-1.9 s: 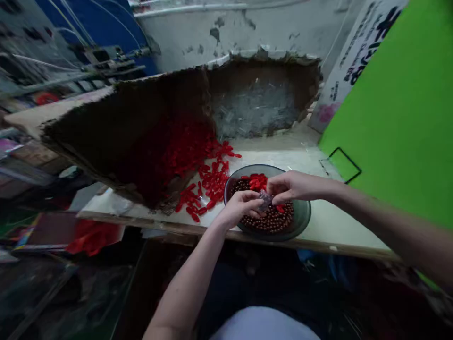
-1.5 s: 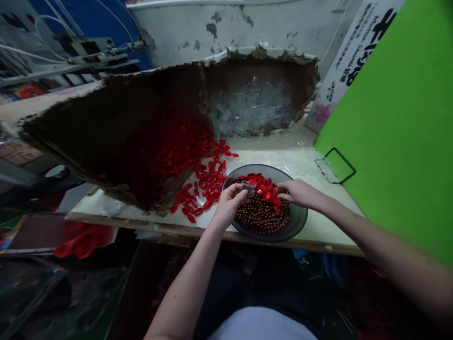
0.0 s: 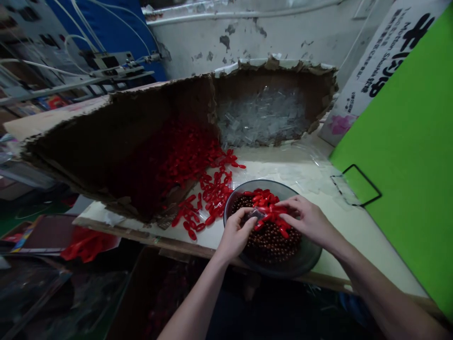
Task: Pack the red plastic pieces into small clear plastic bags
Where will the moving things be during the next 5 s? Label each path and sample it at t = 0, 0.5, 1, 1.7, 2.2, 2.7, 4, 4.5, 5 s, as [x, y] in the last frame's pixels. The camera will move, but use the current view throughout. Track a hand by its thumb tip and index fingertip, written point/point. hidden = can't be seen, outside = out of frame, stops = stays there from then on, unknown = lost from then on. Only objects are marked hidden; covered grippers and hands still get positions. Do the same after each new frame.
small clear plastic container: [255, 215] [259, 218] [257, 221] [255, 217] [257, 216] [260, 213] [276, 241] hidden hidden
red plastic cap: [277, 212] [268, 208] [265, 217] [263, 214] [265, 211] [269, 211] [291, 247] [155, 253] hidden
left hand: [256, 217]/[259, 212] [260, 219]/[263, 218] [258, 220]/[264, 219] [258, 216]/[261, 217] [259, 208]/[259, 216] [264, 209]/[264, 217] [291, 237]/[284, 247] [164, 254]/[160, 261] [162, 239]/[151, 234]
right hand: [280, 213]/[275, 207] [268, 211]/[264, 207] [264, 221]/[261, 217] [263, 216]/[257, 210] [268, 217]/[263, 207] [272, 215]/[265, 207] [286, 199]/[255, 201] [299, 186]/[302, 181] [304, 194]/[304, 188]

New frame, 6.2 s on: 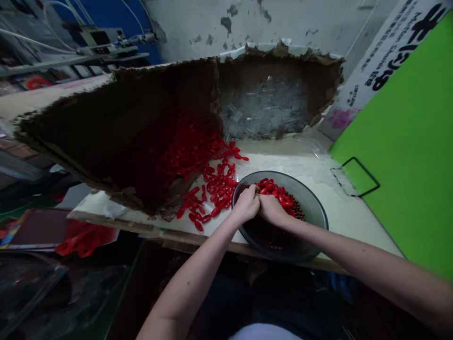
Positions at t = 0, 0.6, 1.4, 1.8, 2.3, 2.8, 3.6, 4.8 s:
small clear plastic container: hidden [270, 206] [283, 223] [279, 221] [280, 219] [281, 217] [260, 197] [271, 206]
left hand: [257, 195]/[263, 191] [271, 217]/[274, 197] [278, 240]/[283, 212] [269, 235]/[278, 210] [279, 230]/[278, 209] [279, 224]/[280, 207] [262, 197]/[259, 192] [276, 208]/[276, 202]
right hand: [256, 206]/[251, 204] [276, 210]/[275, 203] [297, 230]/[285, 213] [291, 226]/[284, 216] [292, 223]/[285, 212] [293, 220]/[289, 212] [289, 203]/[287, 201] [293, 196]/[288, 193]

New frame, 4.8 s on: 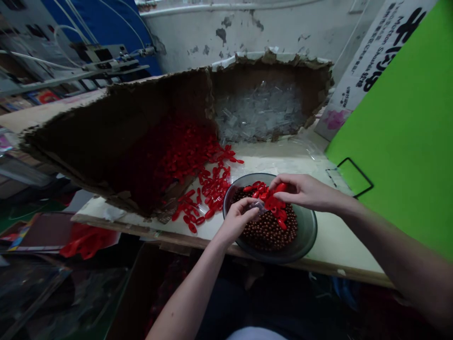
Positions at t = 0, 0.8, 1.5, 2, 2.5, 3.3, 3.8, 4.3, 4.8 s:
small clear plastic container: [258, 207] [257, 210] [253, 207] [262, 221] [258, 215] [274, 230] [175, 241] hidden hidden
red plastic cap: [279, 190] [262, 200] [262, 205] [271, 216] [264, 207] [283, 227] [178, 229] hidden hidden
left hand: [261, 209]/[262, 203] [259, 209]/[262, 205] [260, 205]/[261, 205] [270, 214]/[271, 217] [266, 209]/[264, 210] [278, 211]/[277, 228] [181, 229]/[179, 231] unknown
right hand: [276, 197]/[272, 194] [258, 195]/[253, 187] [254, 193]/[254, 188] [268, 173]/[252, 181] [274, 175]/[265, 179] [274, 186]/[254, 189] [301, 171]/[298, 167] [290, 176]/[288, 170] [281, 207]/[277, 201]

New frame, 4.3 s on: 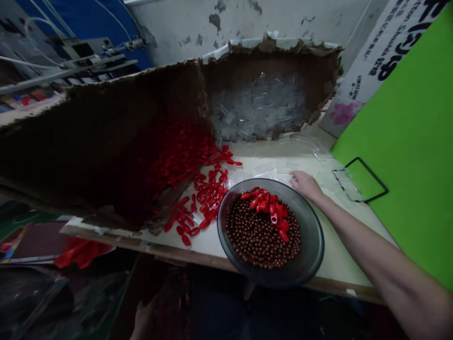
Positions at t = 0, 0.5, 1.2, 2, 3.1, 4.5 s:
small clear plastic container: hidden [283, 216] [249, 219] [266, 219] [258, 243] [253, 221]
right hand: [292, 179]/[290, 173] [282, 224]/[277, 215] [246, 226]/[244, 222] [266, 233]/[262, 207] [267, 238]/[263, 233] [282, 217]/[280, 217]

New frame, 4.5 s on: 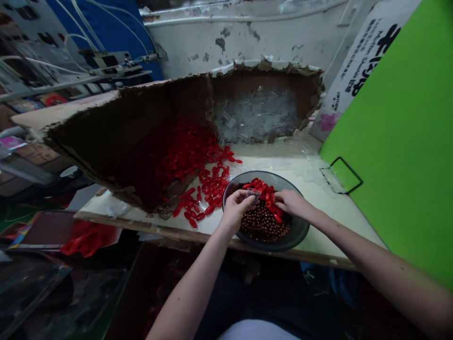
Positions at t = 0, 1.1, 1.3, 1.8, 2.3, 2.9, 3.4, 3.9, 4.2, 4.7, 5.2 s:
small clear plastic container: [253, 196] [256, 199] [256, 199] [259, 196] [273, 213] [262, 224] hidden hidden hidden hidden hidden
red plastic cap: hidden [264, 194] [264, 195] [264, 189] [284, 212] [273, 225] hidden hidden hidden hidden hidden
small clear plastic container: hidden hidden hidden hidden hidden hidden hidden hidden [273, 195] [270, 210] [261, 220]
left hand: [256, 196]/[253, 196] [261, 200]/[260, 196] [261, 201]/[261, 198] [261, 195]/[260, 194] [279, 209]/[279, 213] [272, 223]/[270, 229] unknown
right hand: [276, 203]/[275, 204] [267, 198]/[261, 196] [266, 200]/[261, 198] [272, 184]/[264, 181] [288, 165]/[266, 167] [280, 179]/[261, 181] [273, 173]/[271, 170] [292, 177]/[294, 171] [276, 196]/[274, 191] [269, 210]/[262, 204] [268, 225]/[267, 225]

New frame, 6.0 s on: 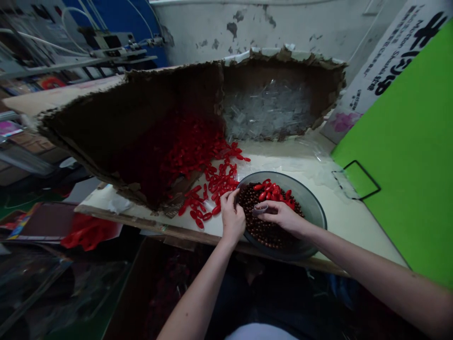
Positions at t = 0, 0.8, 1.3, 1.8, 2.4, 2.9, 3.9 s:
small clear plastic container: [261, 209] [275, 209] [265, 205] [258, 199] [269, 202] [272, 206] [273, 207]
red plastic cap: hidden hidden hidden hidden [288, 197] [277, 197] [276, 198]
left hand: [236, 204]/[240, 190] [266, 209]/[278, 204] [267, 200]/[268, 200] [266, 204]/[263, 197] [274, 206]/[273, 202] [278, 206]/[276, 205] [279, 205]/[279, 205]
right hand: [259, 217]/[254, 210] [277, 222]/[273, 210] [295, 212]/[292, 214] [285, 213]/[288, 212] [289, 199]/[289, 199] [287, 202]/[279, 197] [288, 209]/[279, 196]

